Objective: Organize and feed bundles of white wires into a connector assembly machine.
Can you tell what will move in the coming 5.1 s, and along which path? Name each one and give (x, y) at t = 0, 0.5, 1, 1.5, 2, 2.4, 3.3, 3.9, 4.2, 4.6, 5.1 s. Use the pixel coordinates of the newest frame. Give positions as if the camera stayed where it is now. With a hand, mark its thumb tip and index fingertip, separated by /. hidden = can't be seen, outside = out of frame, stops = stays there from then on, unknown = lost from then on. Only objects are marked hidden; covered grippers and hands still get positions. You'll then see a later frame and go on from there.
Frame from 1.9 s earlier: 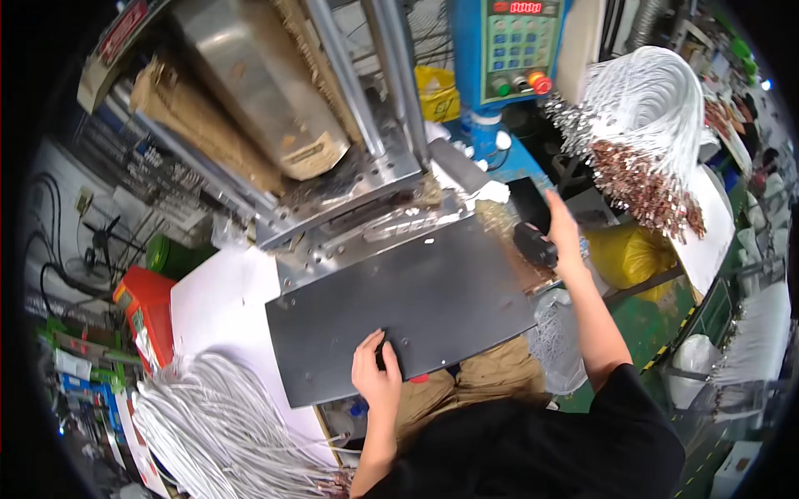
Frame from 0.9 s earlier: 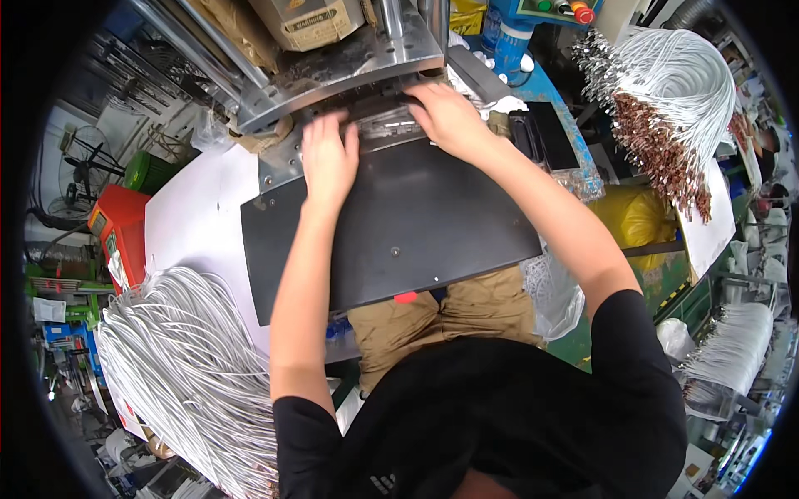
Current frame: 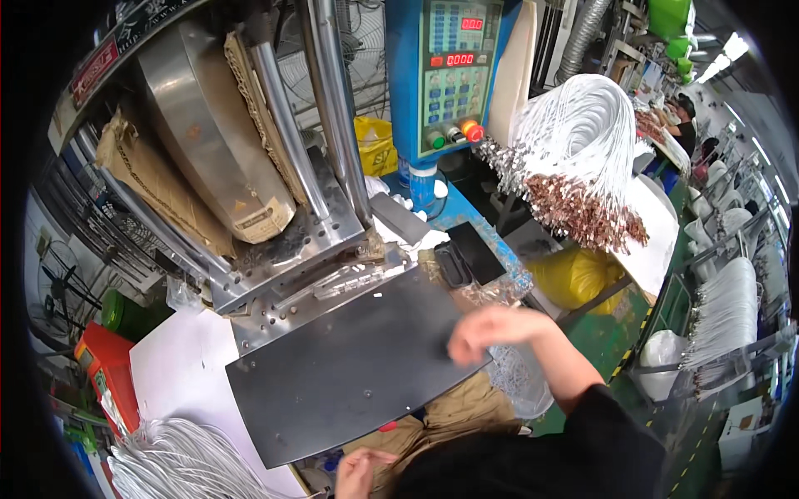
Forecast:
black charging cable: hidden hidden hidden hidden hidden hidden hidden (447, 209) (469, 218) (489, 232) (493, 234)
left hand: (360, 455)/(375, 450) (319, 451)/(333, 446) (312, 455)/(326, 454) (309, 458)/(323, 455) (339, 430)/(353, 443) (321, 398)/(341, 412) (323, 396)/(342, 411) (322, 394)/(340, 409) (326, 392)/(344, 407) (333, 390)/(347, 404) (448, 276)/(439, 282)
right hand: (468, 341)/(457, 356) (454, 387)/(450, 385) (456, 393)/(453, 390) (453, 393)/(452, 393) (496, 274)/(507, 249) (468, 272)/(489, 239) (474, 196)/(473, 175) (465, 214)/(465, 208) (494, 244)/(497, 244) (529, 259)/(526, 256) (514, 289)/(514, 277)

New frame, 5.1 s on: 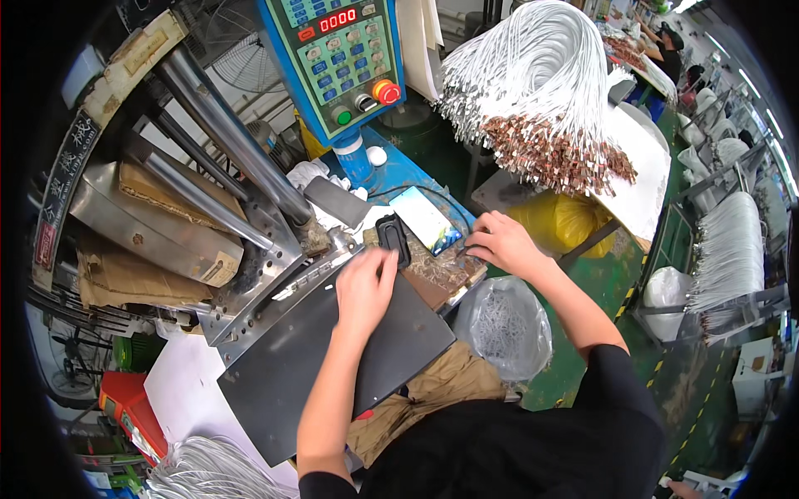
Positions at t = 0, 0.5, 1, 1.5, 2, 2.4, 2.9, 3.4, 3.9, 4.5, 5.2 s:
black charging cable: (443, 197) (450, 211) (451, 215) (454, 204) (457, 203) (467, 197) (469, 189) (465, 178) (466, 185) (456, 187) (437, 189)
left hand: (393, 257)/(386, 263) (425, 219)/(399, 193) (433, 254)/(393, 195) (442, 247)/(393, 199) (443, 244)/(394, 198) (444, 243)/(393, 199) (442, 245)/(394, 199) (439, 245)/(392, 200) (439, 245)/(393, 200) (422, 219)/(384, 197) (307, 384)/(299, 375)
right hand: (476, 254)/(473, 241) (469, 260)/(476, 251) (466, 256)/(474, 250) (472, 246)/(479, 243) (473, 240)/(478, 236) (509, 224)/(510, 219) (503, 231)/(501, 219) (478, 239)/(477, 231) (473, 241)/(473, 236) (469, 240)/(471, 234) (279, 229)/(275, 215)

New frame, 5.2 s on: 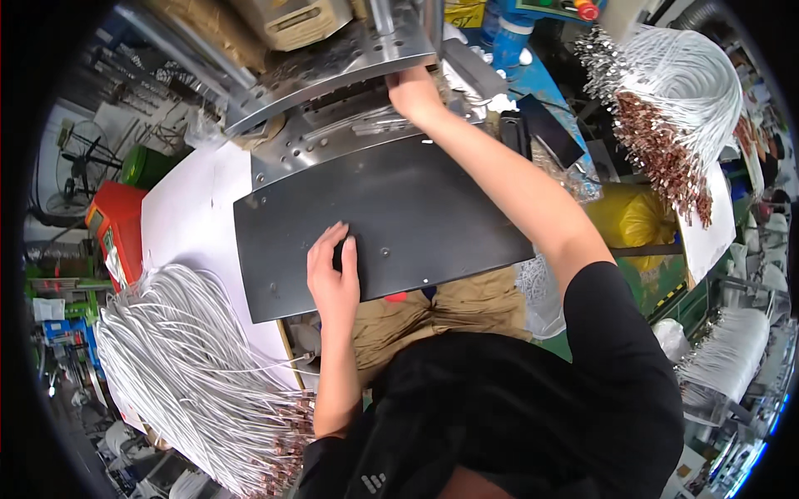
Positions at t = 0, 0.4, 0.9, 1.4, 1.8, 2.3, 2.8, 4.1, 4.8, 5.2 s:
white plastic molding runner: hidden hidden (374, 174) (431, 142) stops
tied bundle of white wires: hidden hidden hidden hidden hidden hidden hidden (132, 397) (94, 387) hidden
left hand: (349, 238)/(343, 224) (347, 72)/(327, 61) (365, 160)/(359, 152) (425, 323)/(434, 308) (321, 317)/(335, 312) (331, 314)/(342, 316) (341, 304)/(357, 306) (92, 375)/(96, 370) unknown
right hand: (389, 67)/(390, 52) (377, 51)/(378, 36) (340, 89)/(344, 74) (402, 139)/(394, 121) (489, 302)/(483, 297) (505, 280)/(501, 272) (513, 264)/(512, 261) (419, 328)/(407, 317) (369, 256)/(362, 240) (418, 185)/(410, 175)

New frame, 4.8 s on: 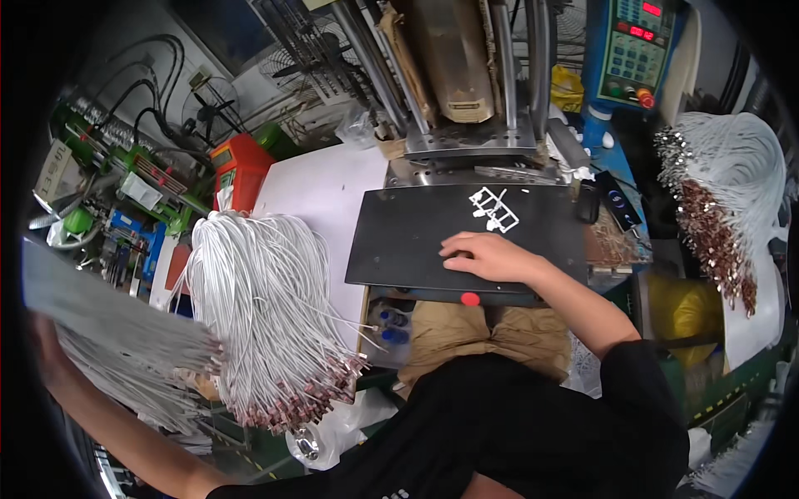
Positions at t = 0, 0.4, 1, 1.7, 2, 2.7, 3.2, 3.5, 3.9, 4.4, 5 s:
small black case: (587, 202) (587, 202) (587, 202) (587, 202) (587, 202) (583, 172) (597, 164) (608, 165) (597, 165) (602, 161) (602, 161)
white plastic molding runner: (493, 208) (493, 208) (493, 208) (493, 208) (493, 208) (493, 208) (493, 208) (493, 208) (493, 208) (493, 208) (515, 188)
tied bundle of white wires: (170, 285) (203, 86) hidden (336, 230) (421, 244) (429, 230) (435, 230) (436, 230) (434, 233) (433, 229) (425, 247)
right hand: (453, 263)/(449, 252) (501, 220)/(496, 213) (653, 313)/(535, 262) (439, 286)/(421, 293) (527, 250)/(538, 253) (580, 191)/(599, 164) (602, 179)/(611, 159) (609, 179)/(616, 161) (596, 177)/(606, 164) (517, 223)/(523, 204) (527, 183)/(536, 187)

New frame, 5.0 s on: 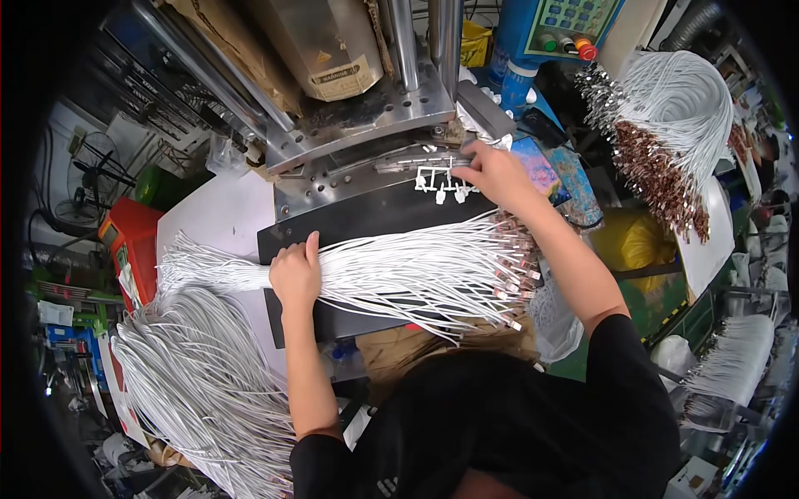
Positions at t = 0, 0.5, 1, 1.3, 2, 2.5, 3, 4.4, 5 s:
white plastic molding runner: (446, 180) (413, 191) (413, 191) (413, 191) (413, 191) (413, 191) (413, 191) (413, 191) (426, 195)
left hand: (315, 236)/(306, 254) (359, 176)/(346, 174) (355, 121)/(344, 113) (406, 189)/(403, 182) (412, 307)/(417, 301) (404, 330)/(410, 325) (336, 341)/(351, 339) (372, 336)/(384, 342) (333, 246)/(324, 232)
right hand: (458, 168)/(469, 169) (410, 136)/(415, 128) (389, 88)/(390, 84) (381, 113)/(380, 96) (337, 150)/(330, 127) (408, 173)/(396, 169) (538, 294)/(534, 290) (561, 231)/(554, 234) (436, 206)/(431, 186)

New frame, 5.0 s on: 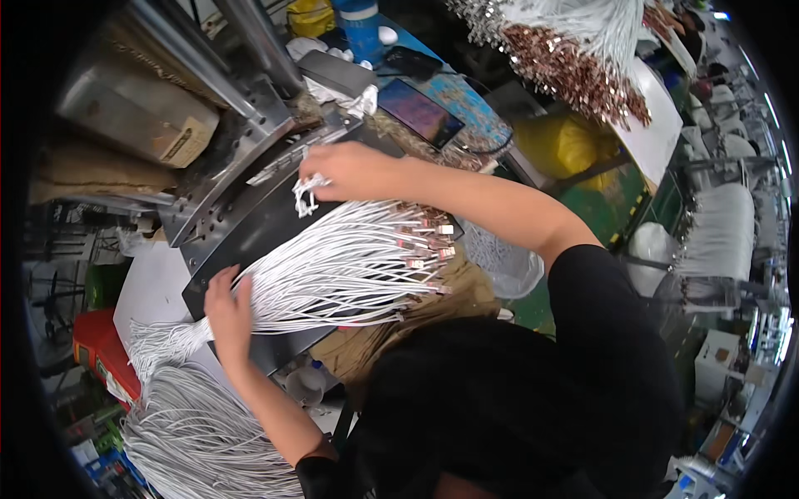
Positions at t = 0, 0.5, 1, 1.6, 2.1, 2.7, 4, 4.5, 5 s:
small bunch of white wires: hidden (282, 229) (280, 214) (255, 225) (296, 230) (305, 262) (313, 253) stops
metal connector jig bar: (285, 162) (285, 162) (285, 162) (285, 162) (285, 162) (285, 162) (296, 160) (301, 168) (292, 176)
left hand: (246, 279)/(235, 268) (200, 279)/(207, 287) (259, 256)/(261, 259) (222, 254)/(223, 258) (281, 272)/(294, 286) (300, 205)/(315, 204) (296, 190)/(310, 189) (317, 199)/(324, 203) (318, 196)/(326, 201)
right hand: (322, 198)/(310, 180) (505, 239)/(510, 228) (335, 201)/(321, 172) (320, 211)/(316, 198) (337, 204)/(318, 192) (324, 164)/(325, 155) (335, 149)/(327, 133) (318, 159)/(315, 171) (316, 162)/(311, 167)

